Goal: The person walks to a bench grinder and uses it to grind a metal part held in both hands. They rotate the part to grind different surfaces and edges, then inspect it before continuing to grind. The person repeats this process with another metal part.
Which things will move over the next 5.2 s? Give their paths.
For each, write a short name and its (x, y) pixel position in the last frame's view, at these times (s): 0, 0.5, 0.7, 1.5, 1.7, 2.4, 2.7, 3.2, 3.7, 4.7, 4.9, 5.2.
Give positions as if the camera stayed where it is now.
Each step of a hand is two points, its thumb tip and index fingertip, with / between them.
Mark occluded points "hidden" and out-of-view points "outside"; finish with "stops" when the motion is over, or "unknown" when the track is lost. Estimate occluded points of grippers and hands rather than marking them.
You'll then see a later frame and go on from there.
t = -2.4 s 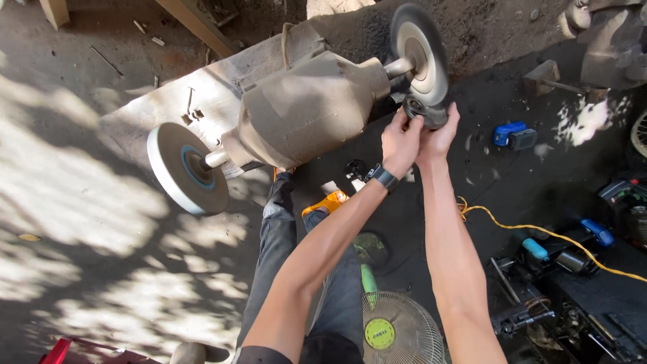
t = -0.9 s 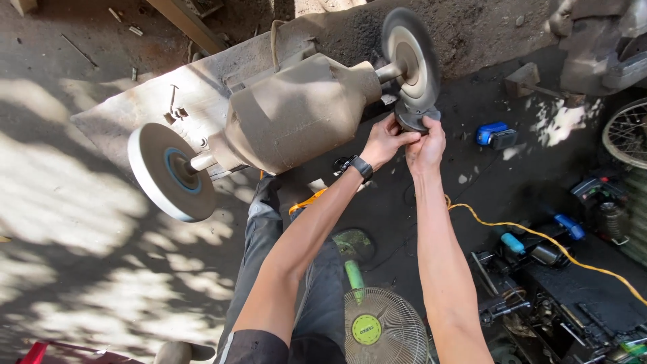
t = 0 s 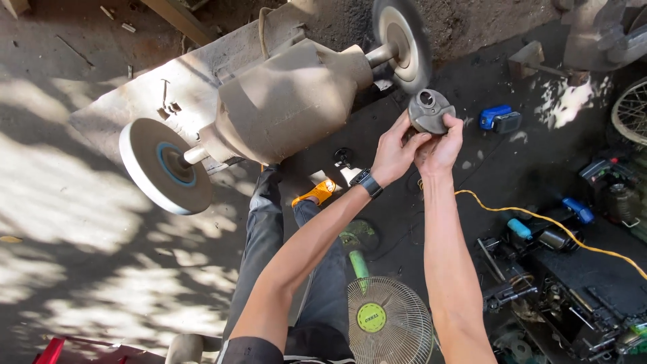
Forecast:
metal crankshaft half (disc with shaft): (431, 111) (403, 109) (402, 100) (401, 132) (405, 111) (406, 150) (409, 159) (403, 123) (404, 109) (415, 196) (382, 204) (360, 203)
left hand: (430, 133)/(421, 103) (388, 118)/(389, 117) (393, 97)/(392, 100) (380, 136)/(389, 138) (384, 116)/(393, 118) (393, 152)/(395, 136) (405, 175)/(400, 149) (381, 130)/(378, 116) (391, 103)/(393, 100) (332, 194)/(330, 190) (321, 195)/(320, 182) (333, 165)/(341, 153)
right hand: (439, 110)/(430, 105) (433, 103)/(405, 91) (432, 82)/(403, 81) (378, 146)/(398, 130) (383, 122)/(398, 109) (410, 164)/(409, 142) (425, 152)/(411, 146) (399, 136)/(391, 140) (394, 119)/(396, 125) (405, 214)/(405, 216) (376, 212)/(374, 216) (355, 207)/(354, 212)

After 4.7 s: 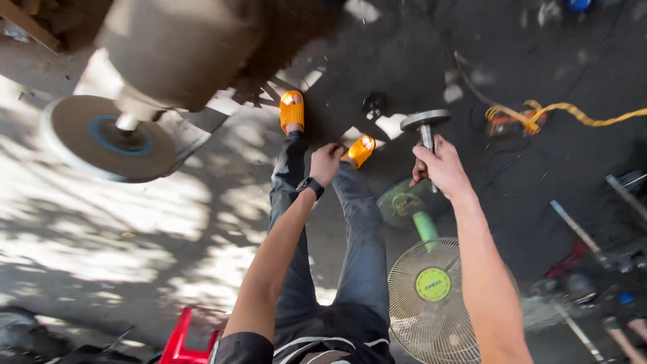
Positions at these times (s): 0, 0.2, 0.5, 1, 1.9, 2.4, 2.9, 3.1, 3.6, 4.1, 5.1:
metal crankshaft half (disc with shaft): (426, 121) (419, 150) (401, 157) (372, 109) hidden hidden hidden hidden hidden hidden (336, 103)
metal crankshaft half (disc with shaft): (374, 104) (374, 104) (374, 104) (352, 113) (372, 127) outside (369, 59) (372, 24) (363, 40) outside (365, 7)
left hand: (342, 147)/(341, 144) (349, 155)/(346, 140) (364, 119)/(371, 103) (347, 109)/(343, 110) (368, 125)/(358, 104) outside (343, 70)/(353, 54) (343, 46)/(337, 25) (332, 53)/(340, 29) outside (347, 23)/(343, 3)
right hand: (415, 148)/(416, 152) (412, 161)/(412, 166) (397, 162)/(395, 167) (377, 112)/(373, 112) (387, 118)/(378, 118) outside (385, 34)/(364, 44) outside/(374, 10) (368, 13)/(362, 23) outside outside

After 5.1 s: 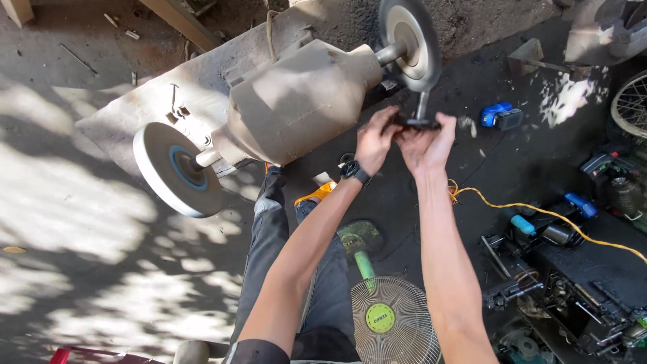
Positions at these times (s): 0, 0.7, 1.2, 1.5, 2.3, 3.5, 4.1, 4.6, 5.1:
metal crankshaft half (disc with shaft): (420, 122) (417, 98) (415, 153) (416, 97) (417, 98) (417, 144) (416, 100) (424, 161) (419, 116)
left hand: (396, 122)/(398, 110) (400, 100)/(399, 99) (395, 160)/(410, 148) (397, 106)/(396, 101) (400, 103)/(396, 99) (398, 145)/(405, 133) (394, 101)/(397, 104) (400, 162)/(413, 153) (396, 120)/(397, 112)
right hand: (437, 111)/(418, 113) (436, 83)/(419, 88) (431, 146)/(412, 144) (437, 82)/(416, 85) (434, 79)/(414, 85) (433, 135)/(416, 132) (436, 80)/(419, 85) (442, 150)/(423, 149) (436, 100)/(421, 109)

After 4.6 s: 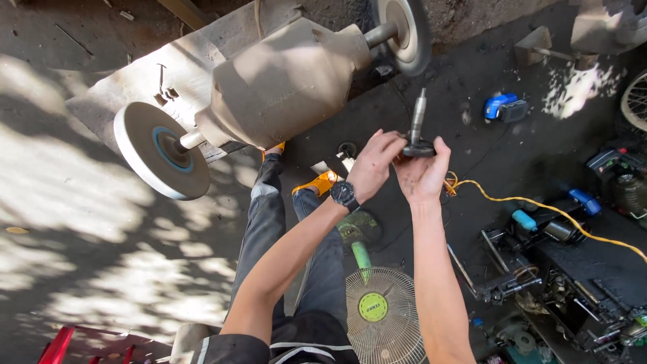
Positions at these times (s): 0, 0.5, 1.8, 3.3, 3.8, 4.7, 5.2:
metal crankshaft half (disc with shaft): (417, 149) (414, 103) (443, 69) (442, 68) (442, 68) (438, 68) (440, 62)
left hand: (393, 150)/(407, 141) (391, 107)/(393, 99) (407, 81)/(403, 75) (403, 75)/(399, 76) (416, 83)/(404, 83) (403, 76)/(404, 85) (404, 74)/(404, 81)
right hand: (435, 138)/(416, 137) (430, 86)/(416, 95) (443, 68)/(445, 70) (441, 88)/(439, 85) (418, 89)/(426, 75) (429, 94)/(435, 99) (441, 79)/(456, 88)

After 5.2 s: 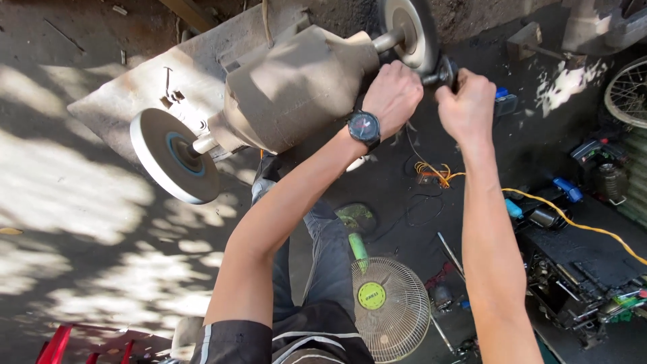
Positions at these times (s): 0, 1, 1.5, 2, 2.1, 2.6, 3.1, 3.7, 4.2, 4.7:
metal crankshaft half (disc with shaft): (444, 76) (449, 77) (402, 153) (393, 133) (404, 120) (394, 92) (413, 92) (415, 97) (407, 104) (393, 92)
left hand: (410, 85)/(409, 91) (421, 89)/(410, 96) (375, 125)/(376, 149) (379, 137)/(379, 131) (389, 123)/(391, 116) (380, 102)/(377, 97) (402, 97)/(401, 95) (405, 100)/(401, 94) (397, 111)/(392, 93) (380, 105)/(377, 103)
right hand: (445, 92)/(459, 101) (435, 97)/(439, 85) (399, 155)/(403, 143) (401, 137)/(393, 148) (396, 127)/(389, 136) (382, 105)/(381, 115) (405, 100)/(404, 105) (410, 104)/(412, 111) (395, 119)/(401, 129) (386, 108)/(383, 117)

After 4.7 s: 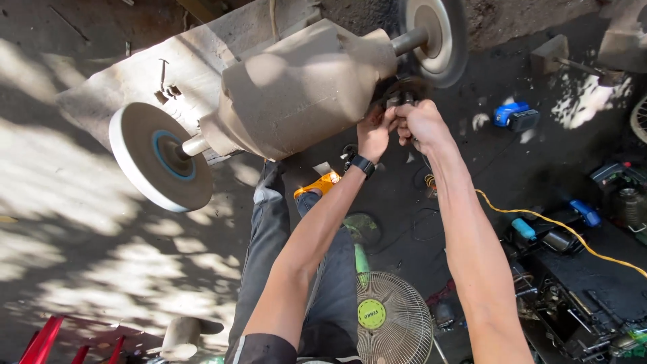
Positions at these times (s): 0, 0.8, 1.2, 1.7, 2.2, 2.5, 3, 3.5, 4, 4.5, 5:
metal crankshaft half (disc with shaft): (406, 92) (411, 99) (415, 87) (445, 164) (442, 85) (449, 85) (457, 81) (469, 86) (460, 92) (450, 129) (431, 91)
left hand: (391, 107)/(388, 104) (401, 111)/(390, 103) (399, 94)/(396, 96) (424, 137)/(447, 122) (411, 88)/(414, 89) (416, 94)/(418, 94) (423, 92)/(427, 92) (436, 99)/(445, 94) (429, 112)/(440, 102) (412, 134)/(417, 111) (406, 96)/(408, 90)
right hand: (397, 109)/(393, 119) (402, 118)/(408, 131) (399, 99)/(404, 107) (437, 166)/(450, 155) (423, 91)/(440, 79) (429, 93)/(449, 81) (441, 92)/(457, 79) (453, 94)/(473, 80) (446, 107)/(463, 90) (448, 143)/(430, 134) (423, 97)/(421, 108)

